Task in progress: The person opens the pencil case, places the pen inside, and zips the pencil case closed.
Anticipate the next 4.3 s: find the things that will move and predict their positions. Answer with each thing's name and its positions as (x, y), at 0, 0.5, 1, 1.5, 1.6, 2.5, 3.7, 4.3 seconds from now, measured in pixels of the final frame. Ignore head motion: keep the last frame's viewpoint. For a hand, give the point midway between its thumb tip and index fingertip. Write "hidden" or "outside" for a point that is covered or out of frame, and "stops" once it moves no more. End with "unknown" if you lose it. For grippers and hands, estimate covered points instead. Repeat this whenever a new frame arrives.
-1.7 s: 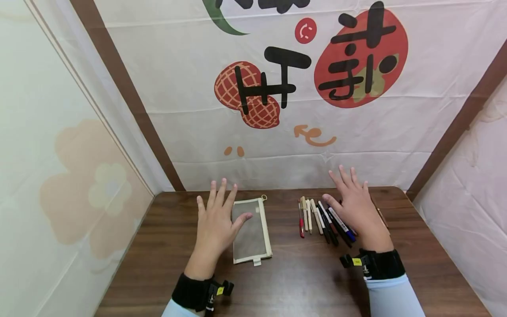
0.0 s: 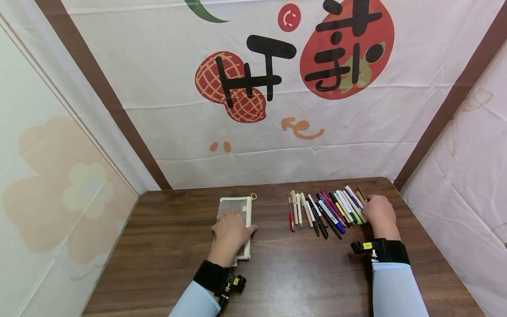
mesh zipper pencil case: (234, 228) (236, 227) (234, 223) (239, 220) (240, 221) (247, 220) (252, 220) (251, 220)
brown pen: (363, 194) (362, 195) (366, 196) (356, 188) (350, 186) (287, 184) hidden hidden
left hand: (236, 220) (229, 226) (224, 215) (225, 212) (225, 212) (230, 212) (235, 211) (234, 211)
right hand: (358, 200) (357, 203) (358, 201) (345, 187) (339, 184) (276, 183) (247, 206) (273, 192)

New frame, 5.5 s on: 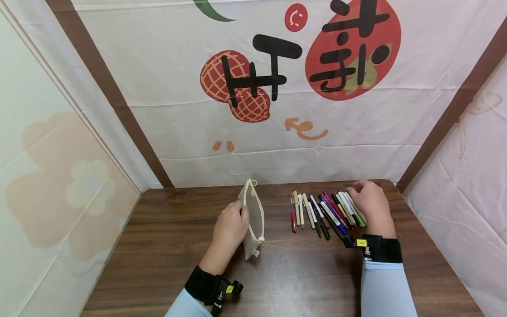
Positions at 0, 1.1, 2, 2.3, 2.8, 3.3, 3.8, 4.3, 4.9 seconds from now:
tan pen: hidden (363, 201) (363, 201) (363, 202) (368, 198) (364, 191) (340, 189) (312, 182) (280, 196)
right hand: (340, 188) (357, 203) (356, 207) (357, 207) (360, 199) (354, 188) (332, 182) (303, 178) (271, 190)

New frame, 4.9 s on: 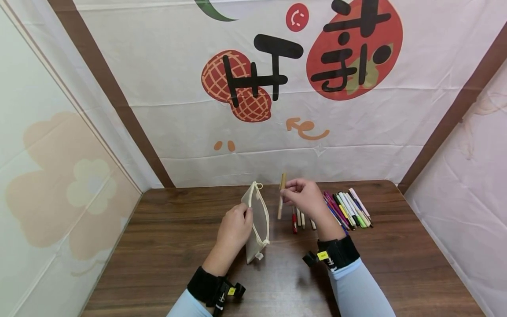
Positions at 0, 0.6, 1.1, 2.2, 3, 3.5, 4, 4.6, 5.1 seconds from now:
tan pen: (281, 195) (264, 210) hidden hidden hidden hidden hidden hidden hidden
pale pink pen: (360, 203) (360, 203) (360, 203) (360, 203) (360, 203) (355, 196) (356, 197) (354, 198) (347, 188)
right hand: (272, 190) (253, 203) (260, 200) (321, 184) (352, 194) (355, 199) (351, 205) (350, 207) (340, 192)

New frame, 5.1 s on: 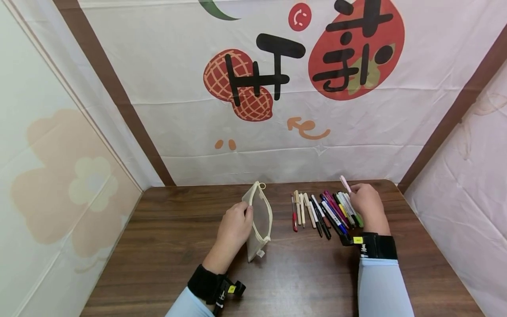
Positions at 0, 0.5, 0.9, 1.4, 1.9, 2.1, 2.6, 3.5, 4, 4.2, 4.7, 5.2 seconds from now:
pale pink pen: (348, 188) (321, 179) (302, 181) (282, 190) (269, 202) (264, 207) hidden hidden hidden hidden hidden hidden
right hand: (340, 191) (311, 185) (291, 186) (272, 191) (259, 200) (257, 202) (268, 197) (329, 189) (348, 201) (350, 205) (348, 209) (348, 210)

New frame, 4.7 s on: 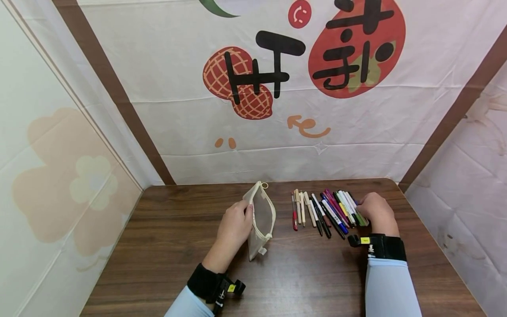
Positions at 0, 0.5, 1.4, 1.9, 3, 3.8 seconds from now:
blue and black pen: (355, 201) (355, 202) (357, 191) (340, 178) (264, 205) (253, 216)
right hand: (348, 208) (349, 209) (347, 195) (328, 180) (257, 200) (278, 194)

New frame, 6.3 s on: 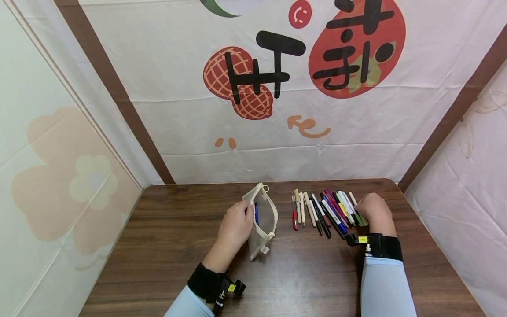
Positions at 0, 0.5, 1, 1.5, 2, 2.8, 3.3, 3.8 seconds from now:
cream pen: (354, 200) (358, 199) (347, 183) (311, 183) (282, 197) (260, 219) stops
right hand: (348, 210) (349, 202) (336, 179) (302, 176) (273, 189) (261, 206) (292, 190) (325, 189)

